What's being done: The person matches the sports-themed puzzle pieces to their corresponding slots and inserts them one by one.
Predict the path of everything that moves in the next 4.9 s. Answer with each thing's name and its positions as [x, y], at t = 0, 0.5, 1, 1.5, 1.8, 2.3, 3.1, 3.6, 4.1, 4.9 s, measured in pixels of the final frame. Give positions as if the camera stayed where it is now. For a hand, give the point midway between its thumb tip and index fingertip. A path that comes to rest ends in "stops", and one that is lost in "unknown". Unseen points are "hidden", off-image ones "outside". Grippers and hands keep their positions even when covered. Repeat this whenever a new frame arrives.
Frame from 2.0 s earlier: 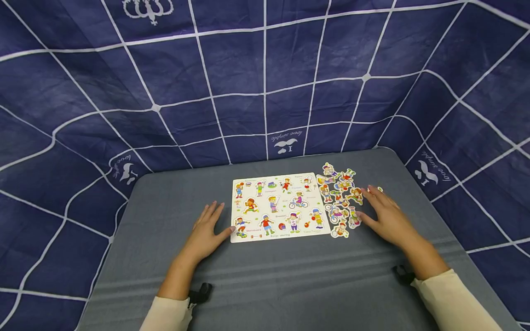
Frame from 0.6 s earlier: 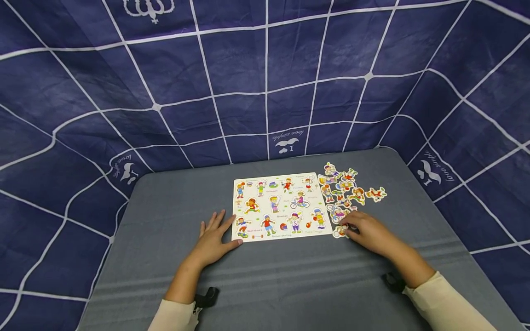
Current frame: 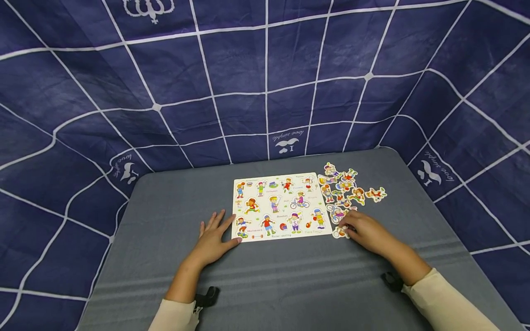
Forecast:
puzzle piece of child in red and white: [340, 231] [341, 232] [339, 229] [336, 222] [333, 217] [326, 210] [318, 200] [314, 193] [309, 187] [307, 184]
right hand: [342, 232] [343, 232] [340, 230] [337, 224] [334, 222] [327, 216] [316, 201] [312, 193] [306, 188] [305, 184]

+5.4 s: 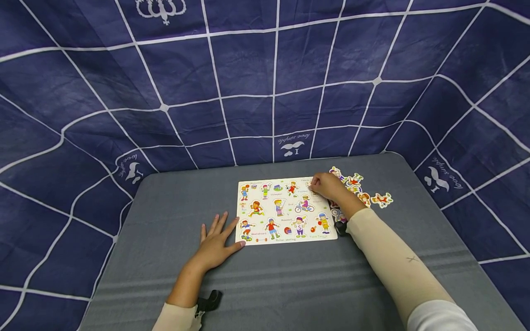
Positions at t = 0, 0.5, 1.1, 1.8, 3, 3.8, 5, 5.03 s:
right hand: [311, 188] [310, 188] [316, 185] [328, 195] [342, 219] [343, 220] [342, 216] [342, 216]

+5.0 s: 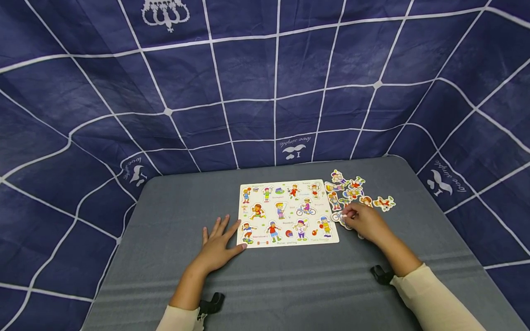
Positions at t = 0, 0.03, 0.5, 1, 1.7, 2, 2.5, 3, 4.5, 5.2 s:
cyclist puzzle piece: [343, 218] [343, 218] [337, 215] [329, 215] [316, 211] [312, 210] [307, 209] stops
right hand: [344, 219] [343, 219] [337, 216] [328, 215] [315, 211] [311, 209] [305, 210] [303, 210] [306, 206] [317, 204]

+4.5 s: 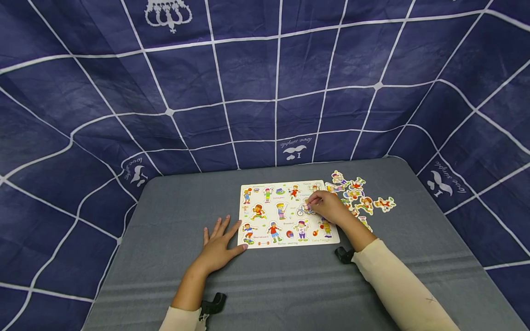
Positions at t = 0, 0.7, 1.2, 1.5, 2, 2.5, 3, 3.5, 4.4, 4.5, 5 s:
right hand: [307, 206] [318, 204] [327, 203] [333, 202] [345, 203] [350, 209] [351, 212] [351, 213] [352, 211] stops

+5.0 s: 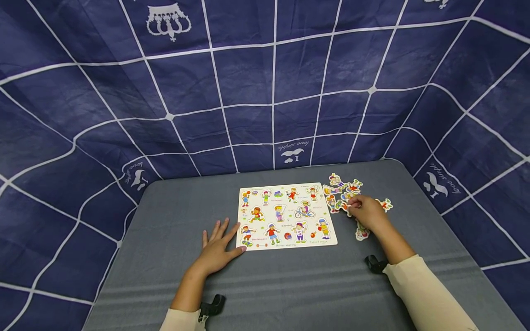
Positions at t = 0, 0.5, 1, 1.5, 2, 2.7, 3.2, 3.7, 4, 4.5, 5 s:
skateboarder puzzle piece: [347, 207] [342, 208] [327, 211] [317, 215] [303, 221] [284, 227] [269, 232] [257, 234] [251, 236] stops
right hand: [349, 208] [342, 208] [331, 211] [321, 215] [305, 220] [283, 225] [267, 229] [254, 232] [249, 233] [246, 235] [243, 236]

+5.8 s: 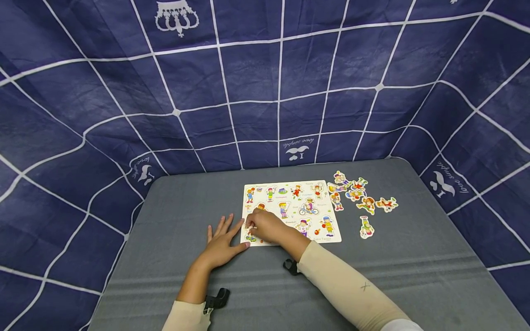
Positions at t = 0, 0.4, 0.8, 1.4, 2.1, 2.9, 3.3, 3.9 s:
right hand: [245, 233] [246, 232] [249, 230] [257, 225] [275, 218] [301, 215] [316, 212] [337, 212]

